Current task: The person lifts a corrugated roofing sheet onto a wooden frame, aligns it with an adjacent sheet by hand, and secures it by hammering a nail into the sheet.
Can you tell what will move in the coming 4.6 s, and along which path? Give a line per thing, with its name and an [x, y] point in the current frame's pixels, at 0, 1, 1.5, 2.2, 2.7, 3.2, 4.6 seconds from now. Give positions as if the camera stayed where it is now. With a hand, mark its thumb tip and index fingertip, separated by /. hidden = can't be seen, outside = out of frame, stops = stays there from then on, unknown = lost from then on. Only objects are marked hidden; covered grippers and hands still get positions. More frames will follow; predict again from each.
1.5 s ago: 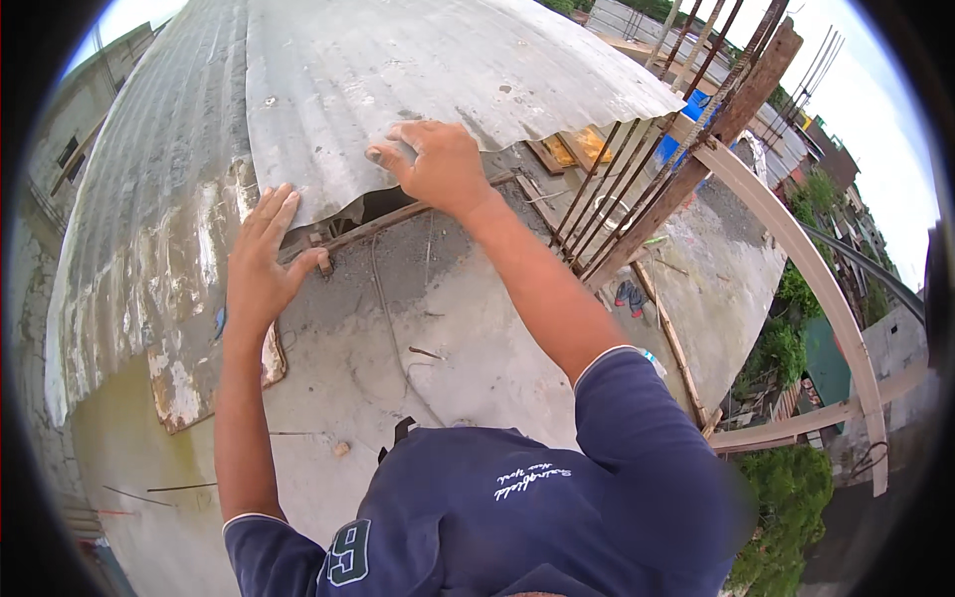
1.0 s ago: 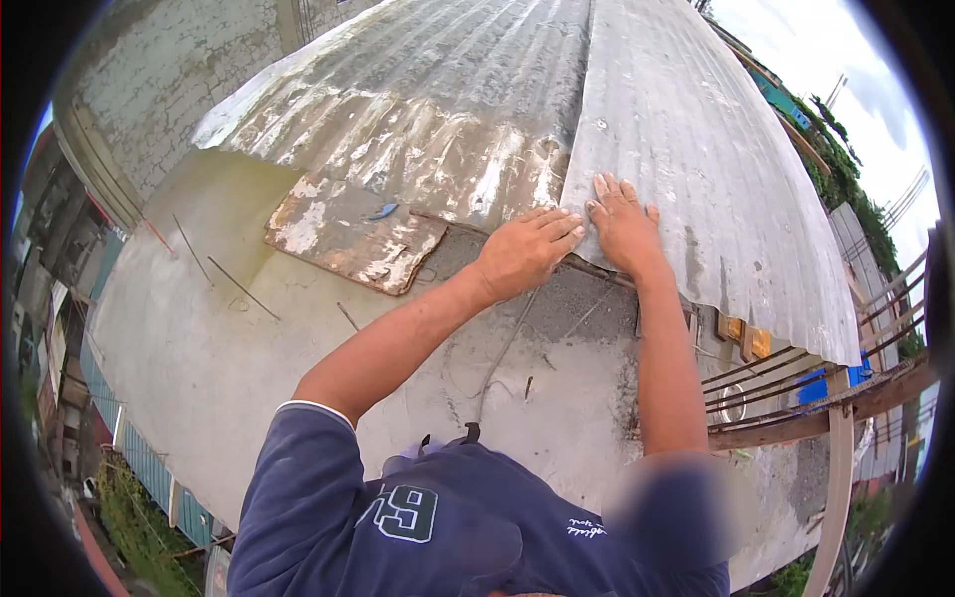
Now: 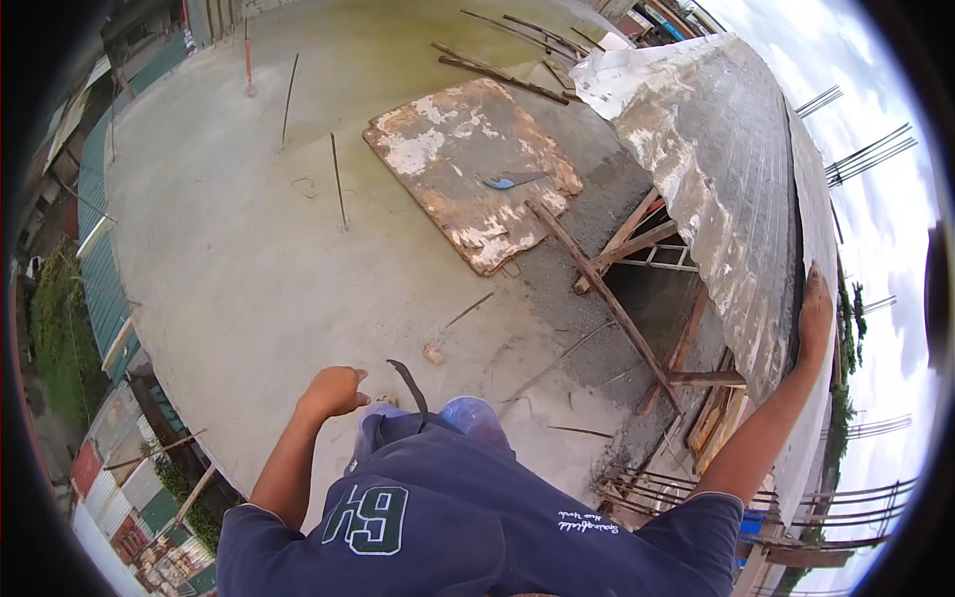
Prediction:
light grey corrugated roofing sheet: [813, 246] [751, 107] stops
left hand: [366, 396]/[362, 369] [327, 185]/[323, 175] [381, 121]/[388, 120] [619, 74]/[629, 84] [604, 46]/[617, 80] [432, 100]/[429, 113] [396, 62]/[392, 68]
right hand: [812, 267]/[811, 260] [662, 110]/[675, 109] [592, 69]/[619, 72] [559, 62]/[588, 67] [545, 69]/[576, 55] [484, 7]/[505, 16] [516, 51]/[521, 58]

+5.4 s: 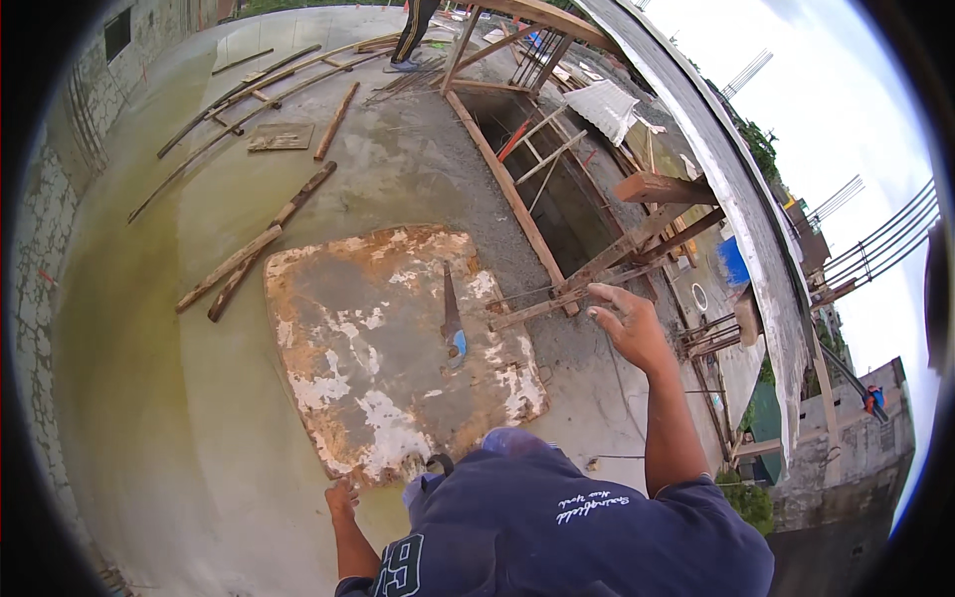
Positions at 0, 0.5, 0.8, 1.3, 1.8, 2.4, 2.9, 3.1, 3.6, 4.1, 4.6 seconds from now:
left hand: [342, 474]/[346, 475] [339, 425]/[338, 429] [420, 339]/[402, 326] [828, 341]/[831, 301] [794, 327]/[785, 299] [822, 339]/[823, 311] [835, 373]/[839, 343] [839, 356]/[842, 325] [831, 313]/[832, 292] [807, 287]/[801, 274] [786, 292]/[778, 284]
right hand: [601, 307]/[600, 281] [620, 369]/[628, 376] [632, 448]/[633, 454] [641, 508]/[635, 512] outside [683, 544]/[677, 546] [697, 504]/[691, 506] [695, 509]/[689, 512] [722, 490]/[718, 492] [723, 481]/[720, 484] [735, 430]/[731, 433]

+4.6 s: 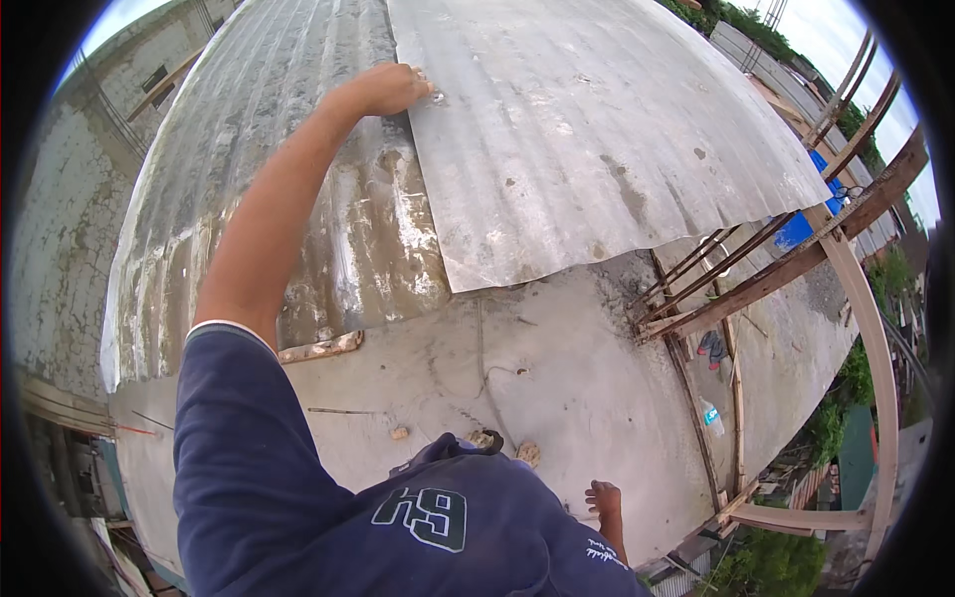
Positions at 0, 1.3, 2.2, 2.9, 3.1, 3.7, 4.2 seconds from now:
light grey corrugated roofing sheet: [575, 97] [576, 108] [558, 78] [639, 91] [610, 92] [610, 92] [654, 81]
left hand: [427, 83]/[414, 83] [424, 74]/[406, 58] [409, 63]/[391, 51] [419, 81]/[408, 79] [428, 85]/[411, 69] [452, 89]/[428, 68] [414, 90]/[398, 71]
right hand: [594, 479]/[591, 481] [621, 448]/[618, 450] [625, 476]/[621, 482] [658, 423]/[653, 428] [675, 352]/[660, 357] [617, 251]/[557, 248] [537, 243]/[521, 242]

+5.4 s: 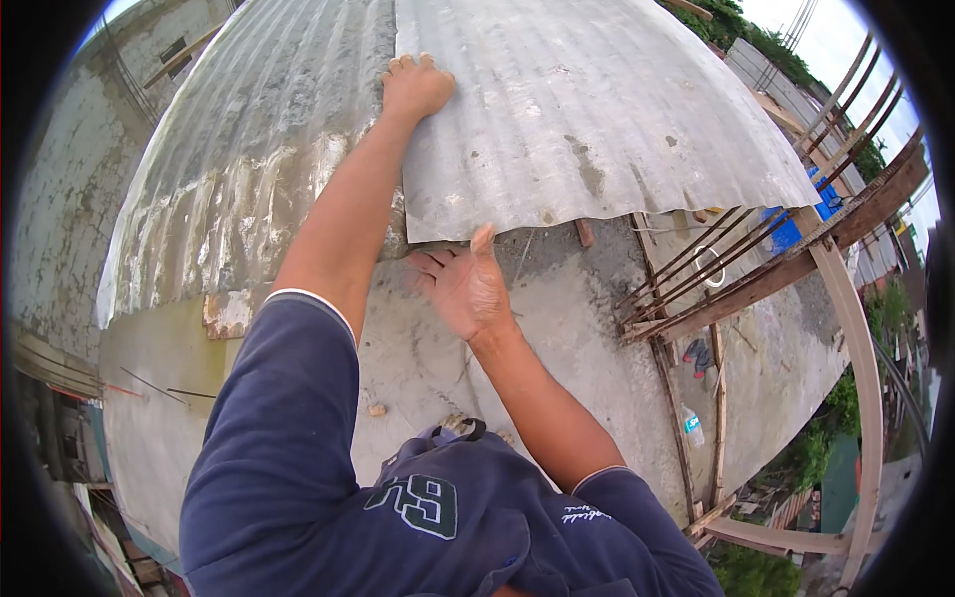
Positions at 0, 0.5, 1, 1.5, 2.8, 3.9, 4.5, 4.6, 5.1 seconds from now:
light grey corrugated roofing sheet: [560, 82] [541, 76] [532, 73] [560, 89] [586, 81] [508, 93] [525, 90] [505, 86] [443, 106]
left hand: [438, 70]/[419, 53] [438, 75]/[417, 53] [438, 81]/[418, 61] [439, 79]/[420, 58] [419, 267]/[431, 175] [418, 250]/[422, 234] [439, 318]/[438, 286] [435, 383]/[427, 349] [383, 415]/[377, 401]
right hand: [489, 222]/[431, 223] [443, 208]/[435, 215] [444, 210]/[428, 229] [441, 262]/[439, 283] [455, 235]/[435, 181] [405, 153]/[410, 117] [422, 152]/[426, 119] [407, 154]/[412, 121] [435, 154]/[432, 128]

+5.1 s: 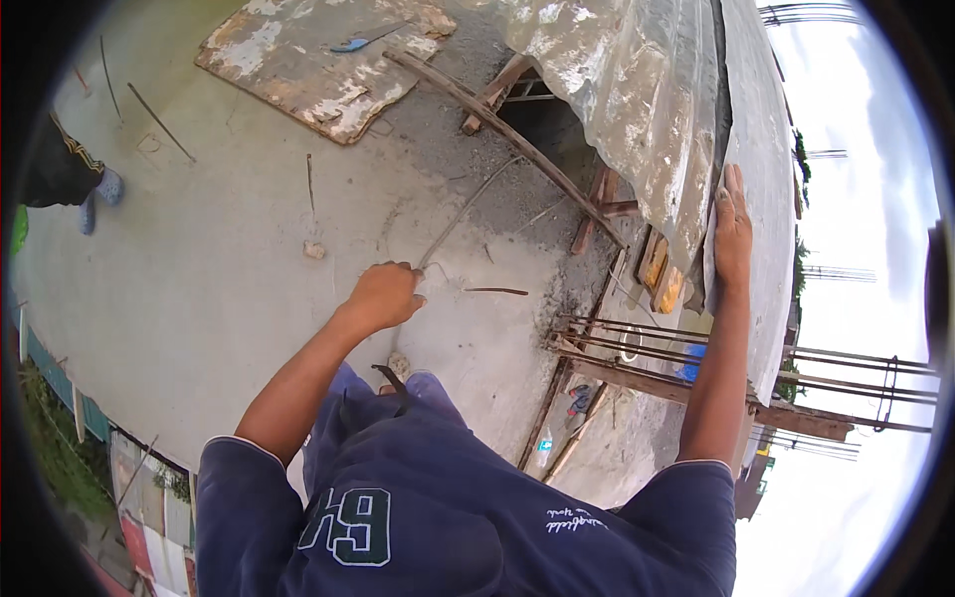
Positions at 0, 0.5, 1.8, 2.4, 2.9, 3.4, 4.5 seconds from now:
light grey corrugated roofing sheet: [758, 179] [737, 283] [814, 241] [855, 333] stops
claw hammer: hidden hidden [68, 338] [135, 394] [190, 373] [210, 309] [530, 379]
left hand: [419, 298]/[414, 275] [306, 369]/[301, 368] unknown
right hand: [723, 189]/[726, 164] [741, 215]/[744, 198] [765, 175]/[766, 155] [781, 467]/[773, 443] [271, 385]/[276, 370] [275, 401]/[263, 362] [523, 391]/[527, 400]

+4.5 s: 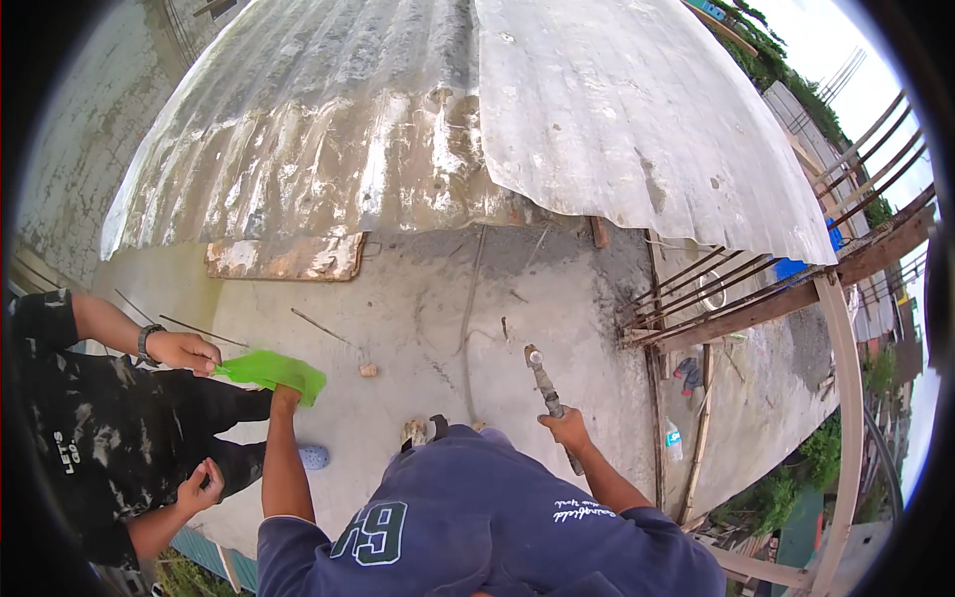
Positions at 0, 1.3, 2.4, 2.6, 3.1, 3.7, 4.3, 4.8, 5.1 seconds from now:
light grey corrugated roofing sheet: [619, 104] [619, 104] [682, 81] [688, 74] [661, 58] [622, 69] [610, 73] [558, 59] [549, 9]
claw hammer: [551, 400] [552, 390] [740, 226] [778, 207] [745, 251] [667, 273] [605, 243] [670, 117] [690, 144]
left hand: [311, 372]/[308, 366] [271, 436]/[275, 437] outside outside outside outside outside outside outside
right hand: [542, 414]/[553, 420] [546, 409]/[557, 412] [684, 204]/[699, 197] [710, 182]/[722, 184] [702, 221]/[713, 217] [648, 255]/[658, 250] [634, 247]/[640, 232] [679, 186]/[701, 178] [697, 128]/[711, 160]

